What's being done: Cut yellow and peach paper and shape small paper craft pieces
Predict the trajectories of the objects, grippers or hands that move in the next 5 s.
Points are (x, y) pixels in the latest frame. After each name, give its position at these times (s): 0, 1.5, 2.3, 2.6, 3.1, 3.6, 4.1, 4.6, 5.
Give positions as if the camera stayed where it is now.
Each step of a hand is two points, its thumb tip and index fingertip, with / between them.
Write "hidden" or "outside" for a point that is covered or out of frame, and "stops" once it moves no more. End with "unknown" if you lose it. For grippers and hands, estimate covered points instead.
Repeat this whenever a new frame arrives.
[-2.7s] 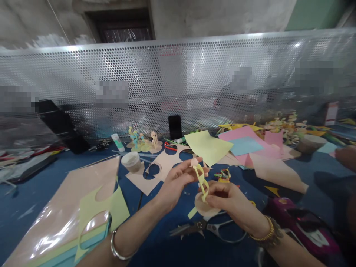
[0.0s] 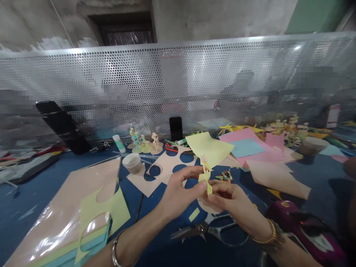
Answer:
yellow paper figure on round peach base: (207, 182) (204, 184) (202, 186) (200, 186) (200, 187) (204, 182) (196, 185) (180, 176) (185, 192)
left hand: (204, 182)/(205, 170) (207, 180)/(205, 177) (197, 170)/(192, 165) (195, 167)/(191, 161) (187, 162)/(192, 160) (209, 186)/(210, 174) (200, 191)/(199, 188) (184, 179)/(185, 182) (189, 196)/(189, 197)
right hand: (208, 197)/(205, 197) (203, 201)/(198, 199) (202, 197)/(199, 200) (202, 198)/(200, 200) (202, 199)/(199, 201) (204, 197)/(200, 195) (202, 199)/(197, 195) (205, 196)/(200, 191) (203, 199)/(199, 193)

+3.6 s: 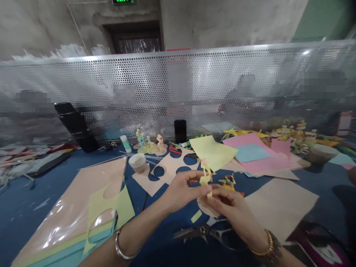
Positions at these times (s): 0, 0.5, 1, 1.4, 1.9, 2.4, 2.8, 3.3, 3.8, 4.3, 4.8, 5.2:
yellow paper figure on round peach base: (207, 184) (199, 186) (184, 177) (188, 193) (190, 193) (204, 195) (206, 194) (205, 195) (205, 193) (201, 201) (207, 195) (207, 195)
left hand: (212, 187)/(213, 177) (203, 192)/(202, 190) (188, 180)/(189, 183) (193, 196)/(193, 197) (197, 204)/(196, 200) (212, 212)/(214, 210) (209, 216)/(214, 204) (210, 210)/(215, 204) (204, 197)/(203, 178) (199, 189)/(200, 185) (205, 216)/(210, 204) (209, 213)/(210, 208)
right hand: (207, 198)/(203, 196) (205, 200)/(200, 196) (208, 198)/(203, 193) (206, 201)/(202, 194) (207, 196)/(203, 195) (205, 196)/(203, 198) (205, 195)/(204, 197) (205, 195)/(204, 197) (204, 195)/(204, 200) (199, 202)/(199, 208) (205, 196)/(205, 199) (206, 195)/(205, 199)

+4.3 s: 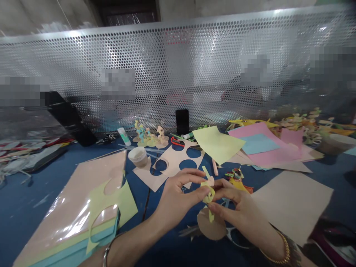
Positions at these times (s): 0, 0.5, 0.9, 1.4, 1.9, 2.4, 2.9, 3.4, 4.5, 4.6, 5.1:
yellow paper figure on round peach base: (210, 202) (216, 194) (216, 194) (216, 194) (215, 194) (215, 196) (213, 202) (213, 200) (166, 153) (163, 155) (222, 187)
left hand: (208, 189)/(208, 184) (215, 218)/(219, 203) (219, 214)/(220, 208) (219, 213)/(218, 204) (219, 214)/(216, 209) (219, 214)/(217, 209) (219, 219)/(218, 211) (219, 215)/(215, 209) (167, 168)/(169, 170) (163, 167)/(165, 170) (223, 202)/(226, 202)
right hand: (208, 203)/(208, 208) (214, 196)/(214, 199) (215, 195)/(214, 199) (214, 195)/(213, 199) (214, 195)/(213, 200) (213, 199)/(213, 202) (211, 206)/(211, 209) (212, 202)/(211, 205) (218, 209)/(215, 204) (217, 208)/(214, 206) (219, 193)/(214, 188)

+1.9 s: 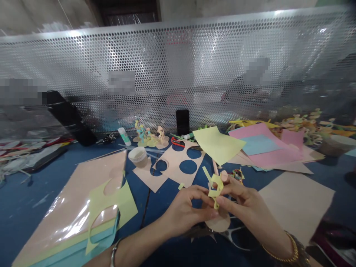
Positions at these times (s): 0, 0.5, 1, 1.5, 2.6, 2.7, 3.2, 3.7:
yellow paper figure on round peach base: (216, 195) (215, 197) (213, 203) (214, 201) (166, 153) (164, 155) (223, 188) (226, 194)
left hand: (220, 215)/(217, 210) (219, 215)/(217, 210) (220, 220)/(219, 212) (219, 216)/(215, 210) (167, 168)/(170, 170) (164, 168)/(166, 170) (224, 203)/(227, 203) (227, 209)/(228, 207)
right hand: (215, 196)/(214, 201) (214, 200)/(213, 203) (211, 207)/(212, 209) (213, 202)/(212, 206) (219, 210)/(215, 205) (217, 209)/(214, 207) (219, 194)/(215, 189) (222, 192)/(218, 196)

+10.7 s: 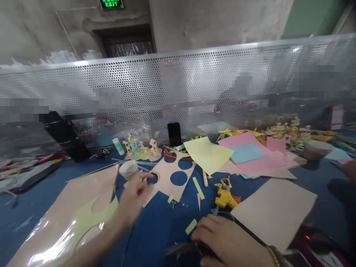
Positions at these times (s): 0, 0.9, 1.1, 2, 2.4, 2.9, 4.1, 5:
large metal scissors: (199, 247) (199, 247) (199, 243) (194, 226) (197, 225) (190, 246) (184, 250) (184, 250)
short yellow paper strip: (191, 226) (191, 226) (191, 226) (191, 226) (191, 226) (191, 226) (187, 219) (192, 203)
curved peach paper scrap: hidden (179, 248) (179, 248) (179, 248) (181, 247) (167, 238) (171, 204) (175, 196)
small folded yellow paper scrap: (171, 199) (171, 199) (171, 199) (171, 199) (171, 199) (171, 199) (172, 201) (182, 192)
left hand: (152, 182)/(150, 177) (155, 206)/(159, 205) (157, 206)/(160, 207) (157, 206)/(161, 204) (180, 255)/(182, 242) (165, 234)/(165, 243) (170, 200)/(172, 203) (178, 194)/(180, 194)
right hand: outside/(193, 246) (236, 244)/(210, 234) (237, 244)/(209, 235) (211, 248)/(203, 243) (213, 246)/(207, 243) (211, 266)/(205, 266) (202, 225)/(200, 228) (199, 202)/(201, 199)

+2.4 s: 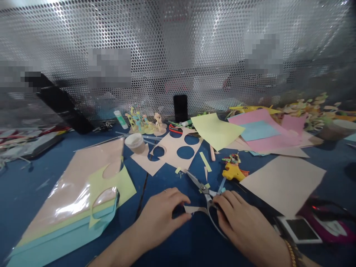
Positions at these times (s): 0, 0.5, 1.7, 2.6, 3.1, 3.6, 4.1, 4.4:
large metal scissors: (205, 192) (198, 209) (193, 212) stops
short yellow paper strip: (204, 188) (204, 188) (199, 187) (202, 174) (198, 167) hidden hidden hidden
long yellow paper strip: (205, 162) (205, 162) (205, 162) (205, 162) (205, 164) (205, 167) (195, 163) (195, 171)
curved peach paper scrap: (192, 210) (179, 202) (180, 174) (185, 167) (197, 166) (185, 159) hidden hidden
small folded yellow paper scrap: (178, 171) (178, 171) (179, 171) (190, 164) (199, 164) (188, 156) hidden hidden
left hand: (188, 215)/(190, 205) (175, 198)/(174, 205) (177, 171)/(179, 173) (186, 166)/(188, 166) (199, 167)/(204, 165) (186, 154)/(189, 157) (193, 161)/(194, 163) (198, 166)/(199, 171)
right hand: (219, 209)/(213, 207) (217, 224)/(210, 224) (208, 193)/(206, 194) (205, 173)/(207, 171) (196, 163)/(201, 172) (202, 165)/(202, 163) (198, 158)/(194, 160) (197, 162)/(193, 163)

